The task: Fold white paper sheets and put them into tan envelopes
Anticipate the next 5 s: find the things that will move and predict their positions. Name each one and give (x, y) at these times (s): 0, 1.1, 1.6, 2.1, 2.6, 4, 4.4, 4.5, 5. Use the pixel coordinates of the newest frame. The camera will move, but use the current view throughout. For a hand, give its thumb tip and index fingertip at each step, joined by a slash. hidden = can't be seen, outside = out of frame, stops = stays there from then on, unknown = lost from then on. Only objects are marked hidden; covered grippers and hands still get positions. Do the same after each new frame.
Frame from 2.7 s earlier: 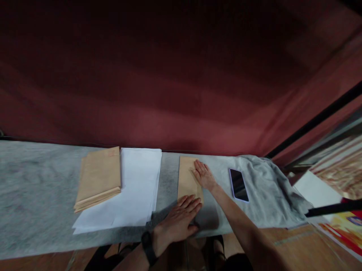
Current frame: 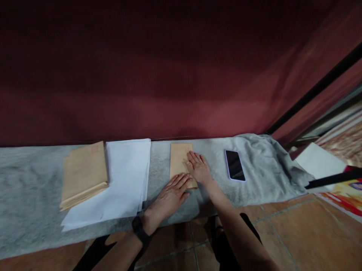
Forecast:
left hand: (188, 194)/(193, 181) (180, 188)/(186, 180) (176, 186)/(184, 179) (176, 187)/(183, 179) (172, 184)/(175, 175) (197, 209)/(191, 188) (195, 208)/(193, 188) (196, 209)/(193, 188) (194, 206)/(193, 186)
right hand: (189, 163)/(188, 155) (194, 187)/(188, 179) (194, 185)/(187, 178) (185, 200)/(181, 186) (198, 196)/(191, 187) (187, 186)/(184, 174) outside unknown

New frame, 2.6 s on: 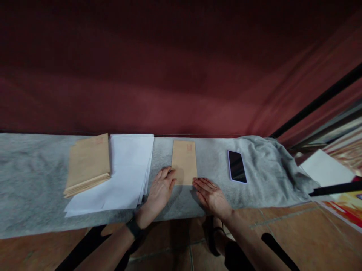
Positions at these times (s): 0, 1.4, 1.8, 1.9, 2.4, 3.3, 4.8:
left hand: (172, 180)/(176, 172) (195, 207)/(191, 186) (194, 206)/(193, 185) (194, 207)/(193, 186) (193, 204)/(193, 184) (184, 198)/(181, 178) (190, 198)/(186, 178)
right hand: (198, 194)/(191, 185) (187, 184)/(184, 172) outside unknown

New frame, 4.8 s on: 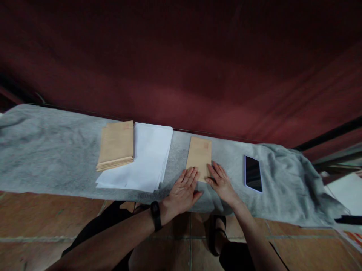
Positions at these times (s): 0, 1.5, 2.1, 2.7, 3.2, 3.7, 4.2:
tan envelope: (199, 159) (198, 158) (198, 157) (199, 159) (202, 156) (211, 148) (210, 153)
left hand: (202, 194)/(200, 174) (211, 153)/(211, 144) (204, 176)/(208, 166) (190, 171)/(189, 156) (201, 171)/(197, 161) (205, 163)/(205, 161) (205, 175)/(201, 162)
right hand: (207, 179)/(208, 166) (206, 179)/(213, 161) (207, 177)/(212, 162) (208, 180)/(212, 162) (205, 178)/(203, 168) (217, 170)/(211, 164) (217, 170)/(213, 167)

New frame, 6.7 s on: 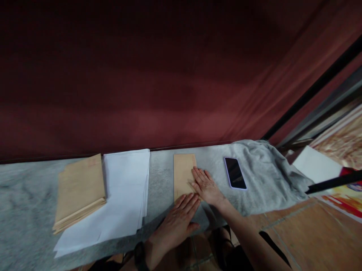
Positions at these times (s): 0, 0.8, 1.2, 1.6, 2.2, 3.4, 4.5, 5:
left hand: (196, 225)/(202, 202) (189, 207)/(194, 203) (191, 209)/(193, 191) (189, 210)/(188, 190) (184, 203)/(180, 186) (189, 198)/(192, 181) (193, 202)/(187, 183) (200, 205)/(187, 184)
right hand: (193, 185)/(192, 171) (197, 216)/(193, 194) (194, 225)/(192, 199) (196, 222)/(196, 198) (200, 212)/(200, 199) (185, 180)/(184, 171) (187, 175)/(193, 164) (190, 182)/(195, 170)

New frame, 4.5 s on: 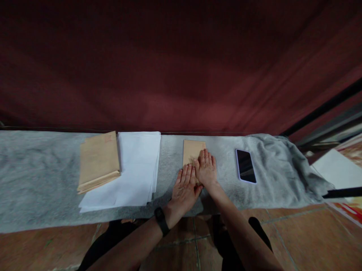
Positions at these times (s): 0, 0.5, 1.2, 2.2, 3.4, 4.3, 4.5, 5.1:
left hand: (199, 186)/(195, 168) (205, 190)/(195, 169) (202, 186)/(194, 168) (202, 184)/(203, 170) (196, 181)/(196, 166) (204, 206)/(207, 189) (201, 206)/(207, 188) (202, 193)/(203, 177)
right hand: (196, 161)/(202, 151) (198, 168)/(203, 157) (199, 177)/(203, 164) (203, 183)/(204, 168) (210, 186)/(207, 169) (198, 174)/(196, 162) (200, 175)/(199, 162) (203, 174)/(201, 163)

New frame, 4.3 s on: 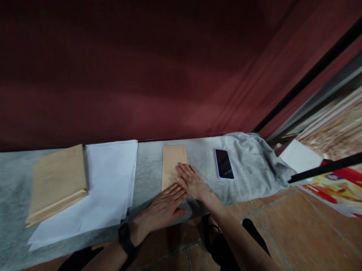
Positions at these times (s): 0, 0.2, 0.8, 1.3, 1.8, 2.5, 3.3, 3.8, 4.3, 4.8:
left hand: (185, 212)/(188, 194) (181, 213)/(188, 193) (182, 199)/(183, 182) (184, 210)/(183, 183) (184, 210)/(182, 184) (187, 208)/(183, 183) (189, 208)/(184, 184) (186, 195)/(182, 178) (181, 177)/(184, 165) (183, 170)/(187, 157)
right hand: (178, 180)/(177, 168) (180, 180)/(179, 167) (183, 179)/(182, 167) (184, 179)/(182, 168) (184, 180)/(182, 168) (185, 180)/(182, 168) stops

